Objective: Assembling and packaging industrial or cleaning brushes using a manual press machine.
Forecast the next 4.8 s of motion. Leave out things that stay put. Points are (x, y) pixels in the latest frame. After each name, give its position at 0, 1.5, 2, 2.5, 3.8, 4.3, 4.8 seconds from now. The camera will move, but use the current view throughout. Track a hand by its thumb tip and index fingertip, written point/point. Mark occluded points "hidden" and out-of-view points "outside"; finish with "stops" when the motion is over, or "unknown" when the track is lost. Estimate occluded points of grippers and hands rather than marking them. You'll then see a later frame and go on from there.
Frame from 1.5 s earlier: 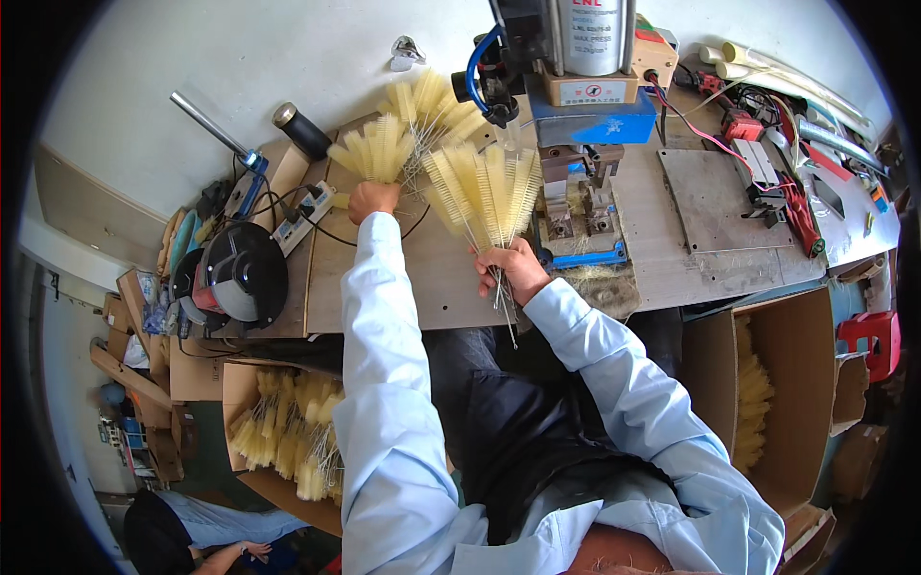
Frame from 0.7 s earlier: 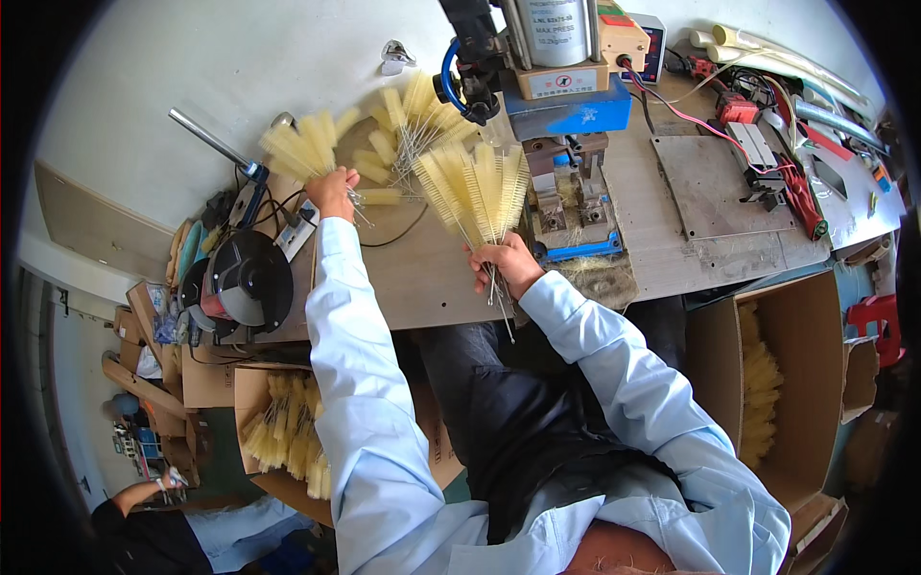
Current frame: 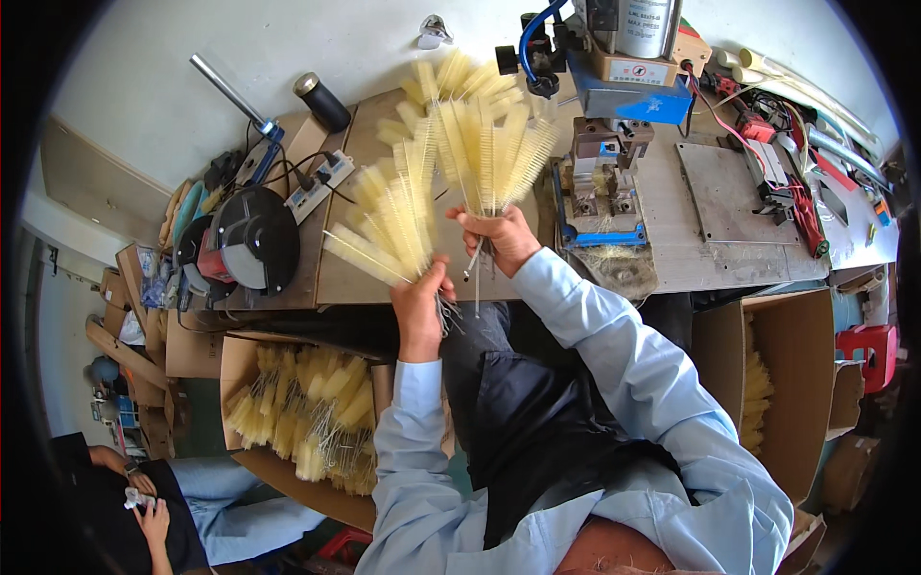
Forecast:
bunch of yellow wire brushes: (396, 230) (395, 254) (425, 252) (387, 261) (387, 186) (373, 191) (384, 202)
bunch of yellow wire brushes: (486, 165) (466, 131) (459, 133) (474, 119) (471, 139) (470, 146) (470, 152)
left hand: (440, 262)/(442, 259) (444, 295)/(434, 286) (464, 266)/(460, 259) (430, 279)/(433, 278) (433, 209)/(438, 209) (434, 212)/(438, 198) (462, 209)/(454, 196)
right hand: (462, 217)/(459, 213) (442, 180)/(442, 173) (444, 179)/(445, 165) (460, 164)/(457, 157) (449, 196)/(450, 168) (444, 204)/(442, 187) (450, 191)/(451, 175)

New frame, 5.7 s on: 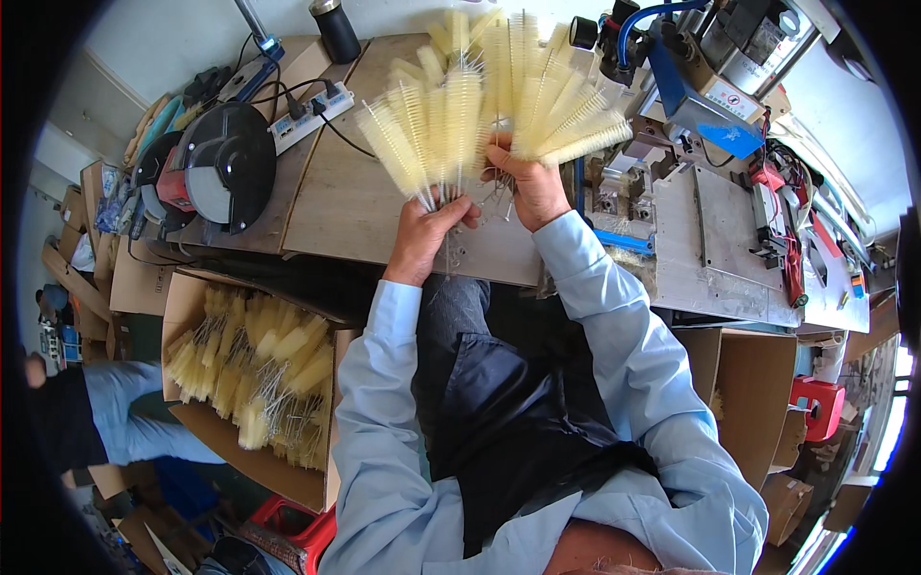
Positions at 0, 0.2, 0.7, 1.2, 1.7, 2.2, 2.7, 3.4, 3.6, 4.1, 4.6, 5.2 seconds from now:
bunch of yellow wire brushes: (429, 144) (391, 150) (390, 150) (394, 152) (436, 141) (385, 127) (448, 160) (486, 139) (488, 136) (554, 112) (548, 129) (508, 124)
bunch of yellow wire brushes: (541, 108) (547, 107) (501, 144) (489, 146) hidden hidden hidden hidden hidden hidden hidden hidden
left hand: (466, 198)/(468, 200) (437, 192)/(442, 196) (455, 173)/(448, 154) (467, 195)/(474, 179) (477, 192)/(490, 182) (462, 164)/(461, 154) (485, 202)/(472, 177) (506, 193)/(495, 171) (516, 195)/(508, 180) (519, 222)/(482, 176) (557, 216)/(512, 139) (534, 212)/(521, 172)
right hand: (494, 146)/(492, 133) (495, 149)/(488, 142) (463, 187)/(467, 161) (455, 208)/(443, 191) (454, 200)/(449, 215) (487, 198)/(487, 166) (456, 222)/(471, 162) (476, 206)/(494, 175) (480, 201)/(497, 166) (529, 163)/(524, 163) (533, 163)/(513, 153) (501, 192)/(498, 196)

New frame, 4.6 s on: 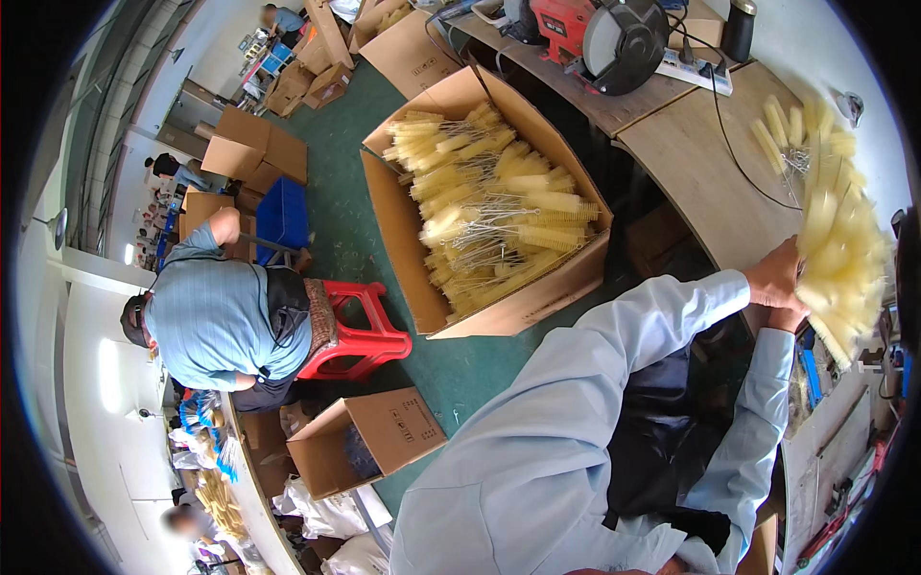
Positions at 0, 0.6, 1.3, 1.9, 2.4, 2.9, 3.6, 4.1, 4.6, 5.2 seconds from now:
bunch of yellow wire brushes: (835, 259) (820, 228) (794, 214) (765, 287) (736, 262) (784, 208) (779, 207) (784, 207) stops
yellow wire-handled brush: hidden hidden hidden (819, 343) (826, 372) (834, 350) (826, 331) (838, 385) (841, 382) (838, 406)
left hand: (806, 317)/(824, 241) (798, 299)/(807, 266) (790, 279)/(790, 283) (752, 356)/(758, 351) (739, 333)/(746, 323) (790, 274)/(790, 266) (785, 268)/(784, 269) (788, 269)/(788, 261) stops
right hand: (802, 269)/(795, 248) (775, 264)/(768, 265) (769, 300)/(771, 298) (803, 332)/(794, 333) (820, 369)/(808, 356) (831, 342)/(816, 336) (819, 320)/(808, 316) (830, 380)/(816, 374) (836, 371)/(825, 369) (838, 392)/(825, 399)

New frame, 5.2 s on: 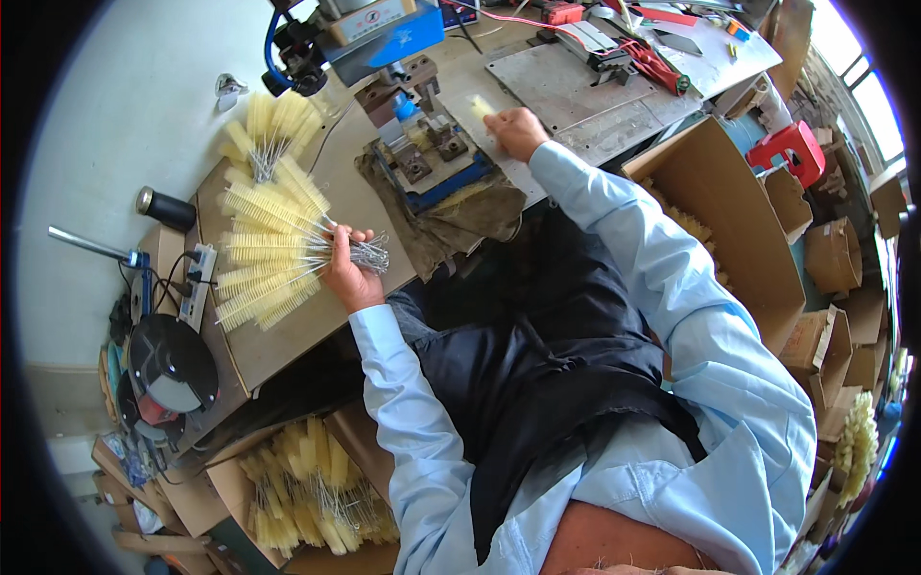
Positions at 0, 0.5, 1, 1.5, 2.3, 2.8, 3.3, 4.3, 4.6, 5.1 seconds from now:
bunch of yellow wire brushes: (281, 244) (313, 256) (321, 299) (280, 245) (282, 247) (279, 246) (280, 244) (293, 274) (352, 282) (313, 277)
yellow wire-handled brush: (491, 119) (466, 106) stops
yellow wire-handled brush: hidden (348, 194) (453, 159) (405, 173) (407, 182) (447, 156) (450, 146) (476, 87) stops
yellow wire-handled brush: hidden hidden hidden hidden hidden hidden hidden hidden (387, 207) (410, 173)
left hand: (337, 232)/(335, 230) (391, 250)/(386, 240) (388, 288)/(388, 278) (348, 230)/(336, 228) (346, 231)/(340, 231) (344, 231)/(341, 228) (344, 231)/(341, 228) (362, 253)/(357, 239) (429, 279)/(430, 269) (391, 268)/(390, 268)
right hand: (478, 120)/(489, 133) (349, 208)/(370, 201) (453, 159)/(446, 172) (404, 168)/(402, 180) (416, 183)/(404, 209) (457, 163)/(454, 179) (448, 149)/(450, 157) (443, 163)/(450, 157) (386, 224)/(395, 230) (409, 171)/(407, 194)

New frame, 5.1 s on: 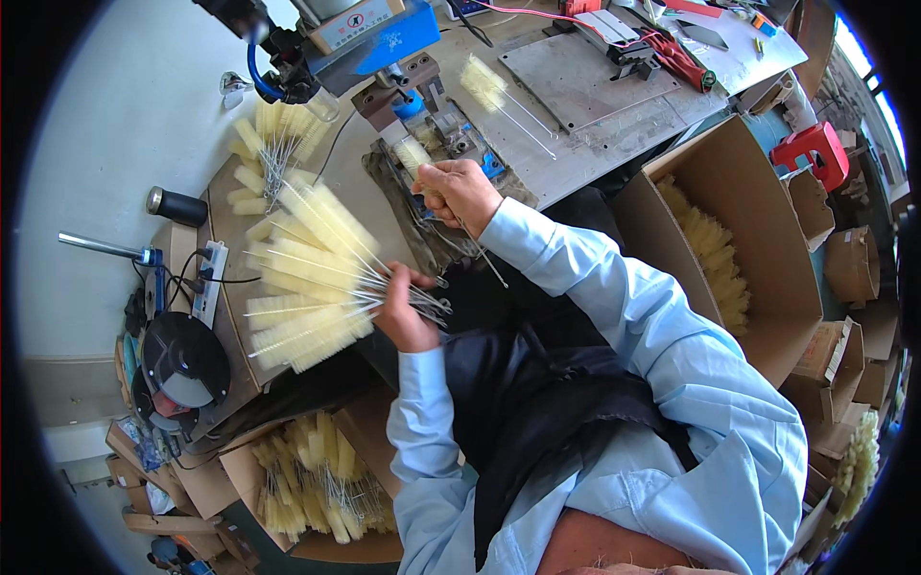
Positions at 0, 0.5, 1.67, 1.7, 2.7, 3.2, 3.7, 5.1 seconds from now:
bunch of yellow wire brushes: (319, 276) (287, 254) (286, 251) (284, 250) (294, 228) (290, 237) (295, 244) (298, 251)
yellow wire-handled brush: (422, 168) (388, 138) (454, 141) (451, 140) (510, 80) (494, 102) stops
yellow wire-handled brush: hidden hidden hidden hidden hidden hidden (311, 186) (413, 163)
left hand: (400, 268)/(399, 267) (353, 234)/(347, 233) (352, 234)/(347, 233) (352, 234)/(347, 233) (357, 219)/(351, 220) (361, 230)/(349, 217) (379, 225)/(367, 208) (346, 235)/(349, 221)
right hand: (420, 167)/(418, 191) (423, 128)/(401, 174) (457, 138)/(457, 163) (456, 136)/(456, 161) (505, 86)/(520, 82) (399, 187)/(397, 186) (327, 197)/(335, 173) (416, 159)/(414, 180)

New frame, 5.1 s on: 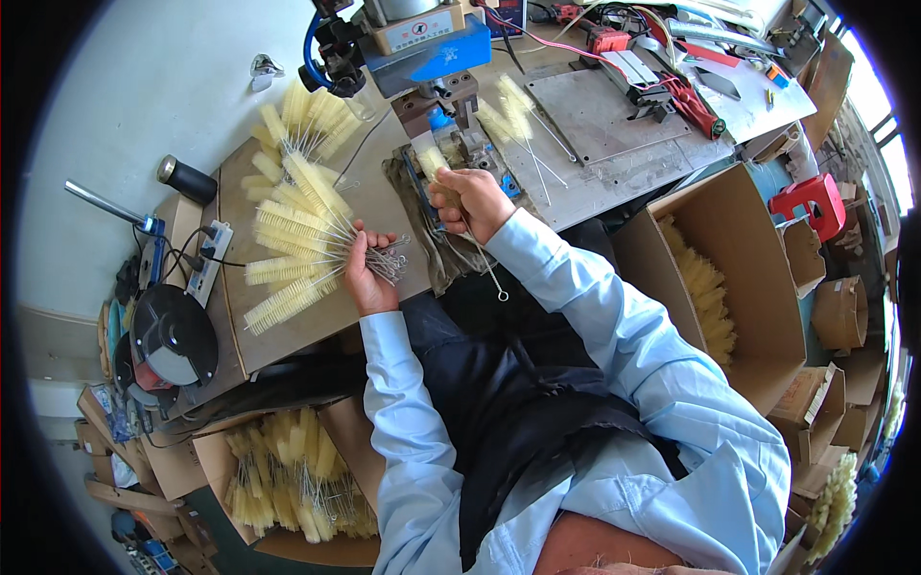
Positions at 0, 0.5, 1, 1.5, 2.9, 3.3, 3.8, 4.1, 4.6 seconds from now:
bunch of yellow wire brushes: (309, 241) (305, 247) (305, 240) (306, 238) (366, 282) (369, 289) (302, 253) (300, 243) (301, 241)
yellow wire-handled brush: (439, 172) (417, 173) (468, 174) (483, 158) (516, 155) stops
yellow wire-handled brush: hidden hidden hidden hidden (415, 189) (455, 150) (446, 184) (415, 157) (432, 195)
left hand: (359, 234)/(363, 221) (357, 235)/(361, 221) (357, 234)/(363, 222) (354, 234)/(362, 221) (446, 282)/(443, 265) (440, 298)/(439, 285) (369, 245)/(371, 234) (364, 228)/(358, 220) (365, 229)/(360, 222)
right hand: (440, 170)/(435, 190) (428, 145)/(404, 182) (472, 172)/(455, 199) (483, 153)/(474, 172) (401, 214)/(412, 214) (451, 161)/(436, 173) (449, 175)/(433, 200) (458, 144)/(426, 185) (436, 194)/(431, 215)

